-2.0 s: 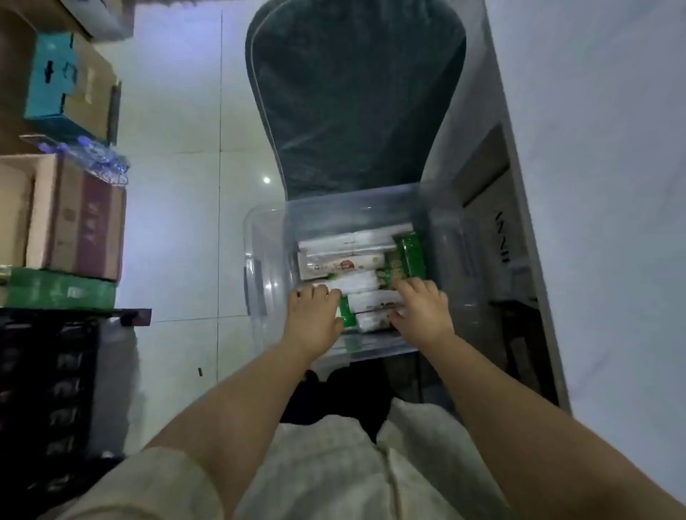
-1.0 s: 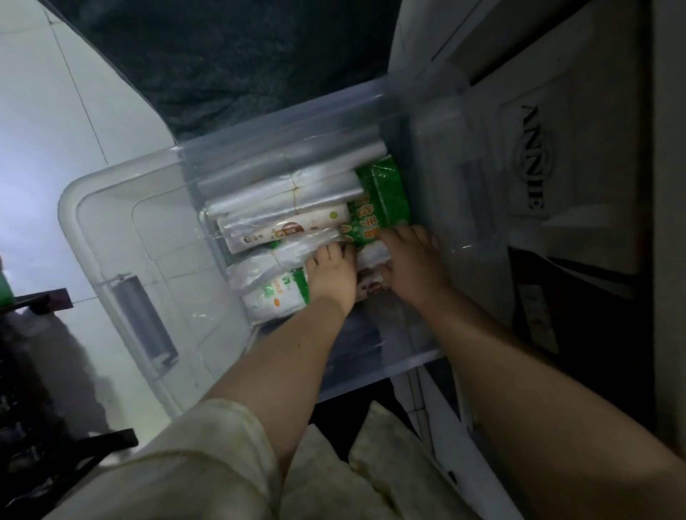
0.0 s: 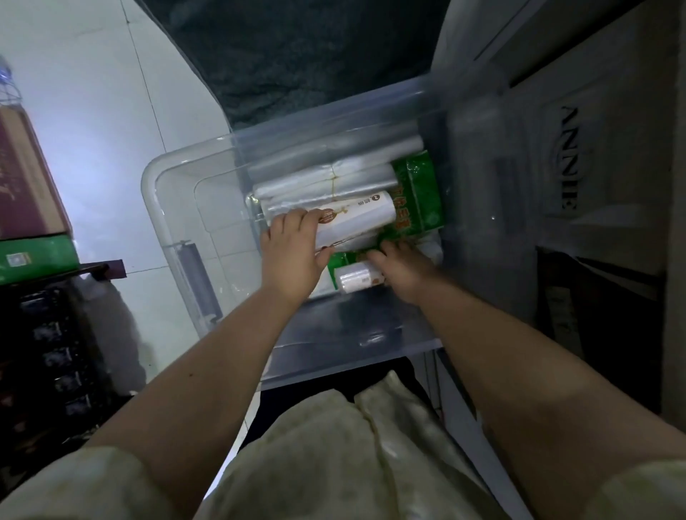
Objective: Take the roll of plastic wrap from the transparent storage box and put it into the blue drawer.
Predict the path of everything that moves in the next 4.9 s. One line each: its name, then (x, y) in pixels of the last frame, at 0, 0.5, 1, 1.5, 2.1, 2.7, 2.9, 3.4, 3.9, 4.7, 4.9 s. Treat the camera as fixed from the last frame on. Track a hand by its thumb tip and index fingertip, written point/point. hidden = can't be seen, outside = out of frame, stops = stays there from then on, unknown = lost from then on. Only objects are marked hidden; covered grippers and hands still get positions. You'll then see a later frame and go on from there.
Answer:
printed plastic wrap roll: (386, 268) (384, 310) outside outside outside outside outside outside outside stops
printed plastic wrap roll: (338, 222) (336, 200) outside outside outside outside outside outside outside outside outside
left hand: (328, 248)/(319, 215) (322, 241)/(320, 177) outside outside outside outside outside outside outside outside outside
right hand: (383, 268)/(372, 256) (374, 307)/(358, 257) outside outside outside outside outside outside outside outside outside

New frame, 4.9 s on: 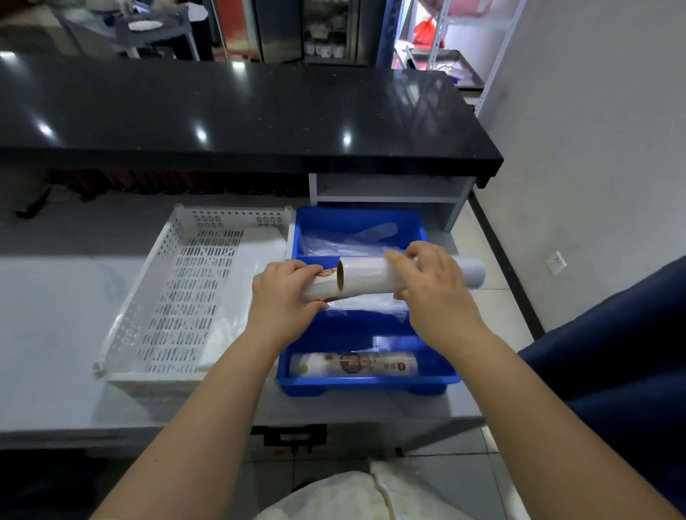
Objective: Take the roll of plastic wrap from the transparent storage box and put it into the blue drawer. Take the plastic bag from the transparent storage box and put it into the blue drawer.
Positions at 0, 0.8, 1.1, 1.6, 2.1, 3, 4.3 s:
printed plastic wrap roll: (325, 283) (354, 331) stops
plain plastic wrap roll: (408, 274) (389, 305) (363, 337) stops
left hand: (326, 303)/(319, 266) (296, 313)/(294, 284) (279, 324)/(280, 298) (159, 378)/(152, 349) outside outside outside
right hand: (410, 298)/(393, 254) (378, 321)/(368, 282) (352, 352)/(338, 314) (197, 370)/(179, 339) outside outside outside

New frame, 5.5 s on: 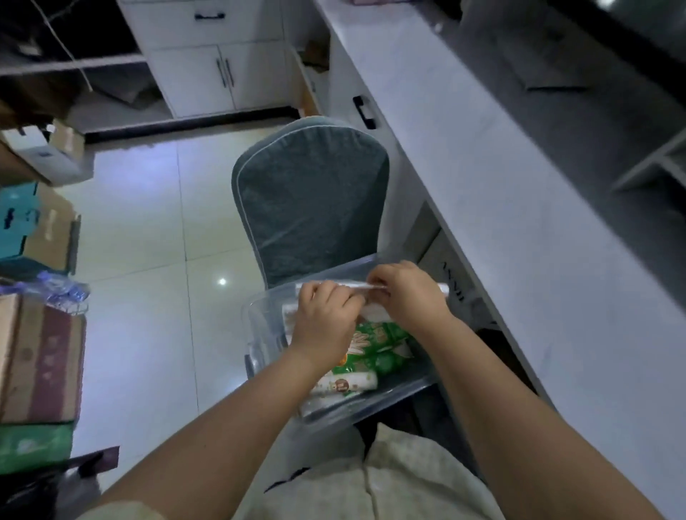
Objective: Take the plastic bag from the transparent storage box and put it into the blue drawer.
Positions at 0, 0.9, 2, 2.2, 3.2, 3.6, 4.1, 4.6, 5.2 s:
left hand: (351, 314)/(356, 308) outside unknown

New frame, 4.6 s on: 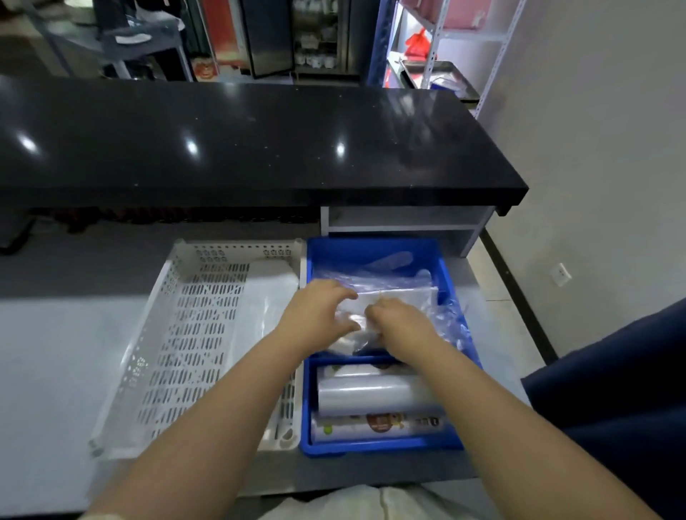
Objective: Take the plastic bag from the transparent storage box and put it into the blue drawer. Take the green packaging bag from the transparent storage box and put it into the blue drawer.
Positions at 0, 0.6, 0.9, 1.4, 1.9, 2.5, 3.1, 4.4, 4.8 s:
loose clear plastic bags: (386, 327) (382, 333) (383, 331) (399, 332) (386, 330) (381, 335) stops
left hand: (360, 322)/(357, 292) (356, 322)/(354, 310) (363, 327)/(345, 293) (383, 336)/(378, 312) (361, 325)/(370, 307) (355, 265)/(357, 255) (365, 285)/(361, 279) outside outside
right hand: (380, 331)/(374, 321) (392, 320)/(386, 315) (374, 303)/(368, 300) (402, 302)/(397, 279) (408, 337)/(395, 307) (411, 270)/(405, 250) (369, 282)/(378, 284) outside outside

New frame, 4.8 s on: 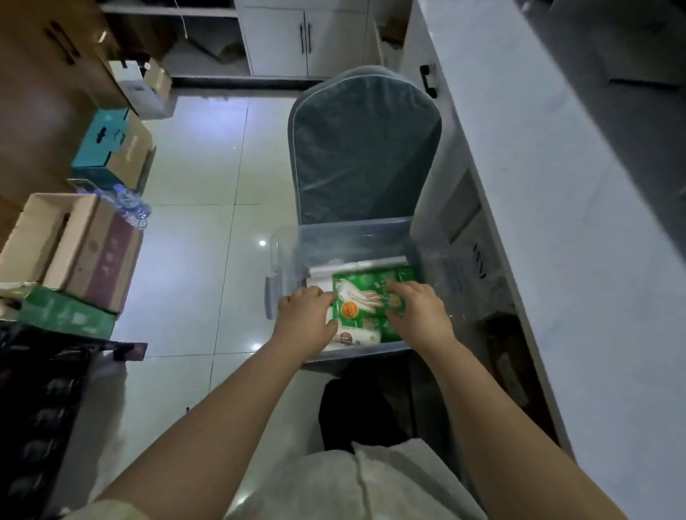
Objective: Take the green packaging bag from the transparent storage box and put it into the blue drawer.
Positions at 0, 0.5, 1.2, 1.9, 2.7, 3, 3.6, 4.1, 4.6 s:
green packaging bag: (370, 295) (370, 295) (375, 303) (379, 305) (388, 243) (484, 263) hidden hidden hidden
left hand: (336, 318)/(336, 294) (361, 306)/(362, 284) (369, 308)/(375, 286) (374, 311)/(376, 293) (373, 244)/(389, 229) (467, 274)/(496, 251) unknown
right hand: (392, 313)/(388, 289) (390, 299)/(387, 286) (397, 290)/(396, 278) (406, 293)/(403, 282) (438, 276)/(443, 264) (530, 387)/(541, 366) unknown

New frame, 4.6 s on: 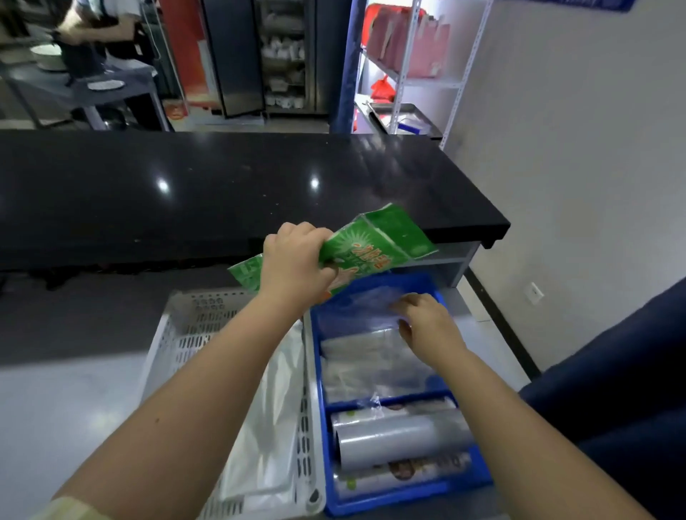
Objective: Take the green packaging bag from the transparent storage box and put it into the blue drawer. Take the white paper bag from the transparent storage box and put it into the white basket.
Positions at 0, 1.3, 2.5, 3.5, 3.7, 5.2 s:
clear disposable gloves: (364, 310) (369, 322) (433, 328) (372, 329) (382, 332) hidden
green packaging bag: (338, 256) (361, 251) (397, 292) (379, 294) (379, 296) hidden
left hand: (328, 266)/(331, 245) (352, 258)/(355, 240) (375, 300)/(374, 281) (362, 339)/(365, 321) (368, 339)/(365, 335) unknown
right hand: (407, 322)/(395, 309) (386, 319)/(377, 312) (460, 343)/(449, 334) (393, 337)/(381, 323) (400, 331)/(391, 320) unknown

